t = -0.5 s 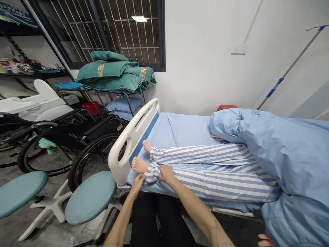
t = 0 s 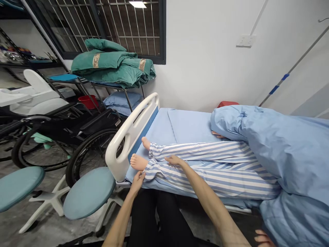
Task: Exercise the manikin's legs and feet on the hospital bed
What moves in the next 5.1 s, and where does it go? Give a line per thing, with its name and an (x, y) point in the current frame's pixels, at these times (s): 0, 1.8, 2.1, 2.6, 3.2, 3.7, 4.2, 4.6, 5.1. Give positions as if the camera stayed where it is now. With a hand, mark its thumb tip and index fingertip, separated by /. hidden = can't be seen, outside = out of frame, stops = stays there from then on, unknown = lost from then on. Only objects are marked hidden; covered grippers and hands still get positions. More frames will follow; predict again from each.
right hand: (165, 162)/(169, 166) (184, 167)/(185, 167) stops

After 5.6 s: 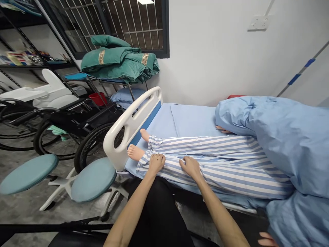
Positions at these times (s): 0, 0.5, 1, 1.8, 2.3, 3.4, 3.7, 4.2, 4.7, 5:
left hand: (163, 158)/(164, 158) (115, 140)/(105, 138) (116, 141)/(108, 142) (115, 143)/(106, 143) (121, 149)/(108, 144) unknown
right hand: (181, 160)/(184, 162) (181, 160)/(184, 162) (182, 161)/(184, 163) (182, 162)/(184, 163) (177, 159)/(178, 159) (153, 146)/(153, 139) (153, 147)/(154, 142) stops

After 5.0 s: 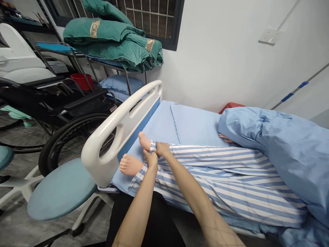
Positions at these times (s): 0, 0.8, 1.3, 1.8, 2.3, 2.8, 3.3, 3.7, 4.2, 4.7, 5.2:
manikin leg in striped pajamas: (204, 156) (203, 154) (201, 151) (207, 138) (222, 130) (217, 132) (207, 140) (203, 145) (212, 136) (222, 131) (229, 129)
left hand: (153, 153)/(145, 147) (172, 152)/(176, 142) (164, 150)/(165, 145) (171, 138)/(171, 132) (192, 153)/(188, 147) (182, 150)/(180, 144) (171, 137)/(172, 132) (169, 138)/(171, 134) (178, 147)/(177, 142) (191, 150)/(188, 145) (194, 149)/(193, 143)
right hand: (154, 152)/(156, 147) (185, 158)/(183, 157) (204, 168)/(201, 163) (212, 154)/(212, 148) (226, 149)/(232, 141) (225, 150)/(226, 143) (215, 154)/(214, 151) (208, 161)/(208, 156) (220, 150)/(220, 144) (225, 150)/(230, 142) (229, 150)/(243, 141)

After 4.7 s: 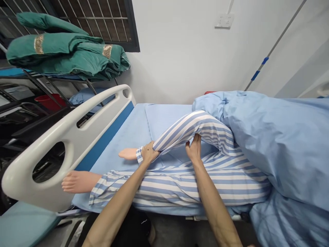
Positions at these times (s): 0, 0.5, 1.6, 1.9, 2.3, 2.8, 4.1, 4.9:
manikin leg in striped pajamas: (193, 122) (197, 119) (177, 143) (179, 139) (188, 128) (200, 119) (179, 137) (173, 143)
left hand: (158, 150)/(156, 145) (159, 149)/(159, 142) (126, 145)/(130, 141) (126, 145)/(130, 141) (142, 151)/(143, 145) (162, 150)/(161, 144) (129, 147)/(130, 141) (129, 155)/(130, 147)
right hand: (189, 142)/(193, 132) (193, 141)/(202, 130) (182, 157)/(182, 154) (182, 152)/(182, 149) (188, 142)/(189, 135) (194, 140)/(201, 129) (185, 150)/(186, 144) (182, 157)/(184, 149)

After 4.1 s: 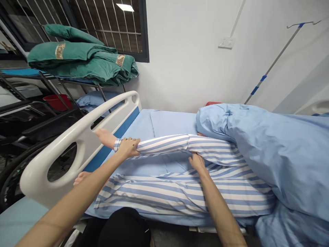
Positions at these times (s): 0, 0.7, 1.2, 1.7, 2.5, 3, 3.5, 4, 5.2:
manikin leg in striped pajamas: (186, 143) (179, 149) (179, 153) (176, 156) stops
manikin leg in striped pajamas: (183, 195) (183, 195) (183, 195) (183, 195) (186, 188) (188, 181) (209, 164) (216, 163) (195, 185)
left hand: (138, 151)/(138, 145) (135, 159)/(136, 151) (136, 158)/(138, 150) (130, 185)/(136, 176) (120, 186)/(130, 176) (120, 184)/(131, 170) (149, 186)/(156, 172) (158, 190)/(162, 177) (115, 188)/(129, 174)
right hand: (190, 157)/(191, 151) (186, 163)/(188, 156) (186, 168)/(188, 165) (186, 169)/(186, 164) (190, 234)/(188, 222) (201, 217)/(202, 206) (235, 211)/(231, 197) (243, 212)/(237, 198) (205, 217)/(205, 214)

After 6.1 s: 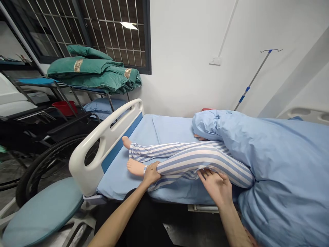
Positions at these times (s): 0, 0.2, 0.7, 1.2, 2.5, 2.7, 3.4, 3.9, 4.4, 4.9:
manikin leg in striped pajamas: (203, 156) (203, 157) (197, 171) (191, 173) (202, 164) (200, 168) (188, 177) (186, 179) stops
left hand: (159, 175)/(161, 165) (157, 173)/(159, 163) (138, 166)/(146, 157) (134, 169)/(142, 161) (153, 176)/(156, 165) (145, 172)/(150, 162) (133, 173)/(140, 167) (134, 175)/(140, 169) (135, 179)/(139, 168) (134, 183)/(140, 172)
right hand: (219, 172)/(214, 167) (221, 173)/(215, 168) (207, 183)/(206, 183) (198, 185)/(199, 185) (221, 182)/(216, 176) (215, 186)/(211, 182) (196, 187)/(196, 187) (192, 190)/(191, 192) (185, 180)/(185, 177) (186, 179)/(186, 174)

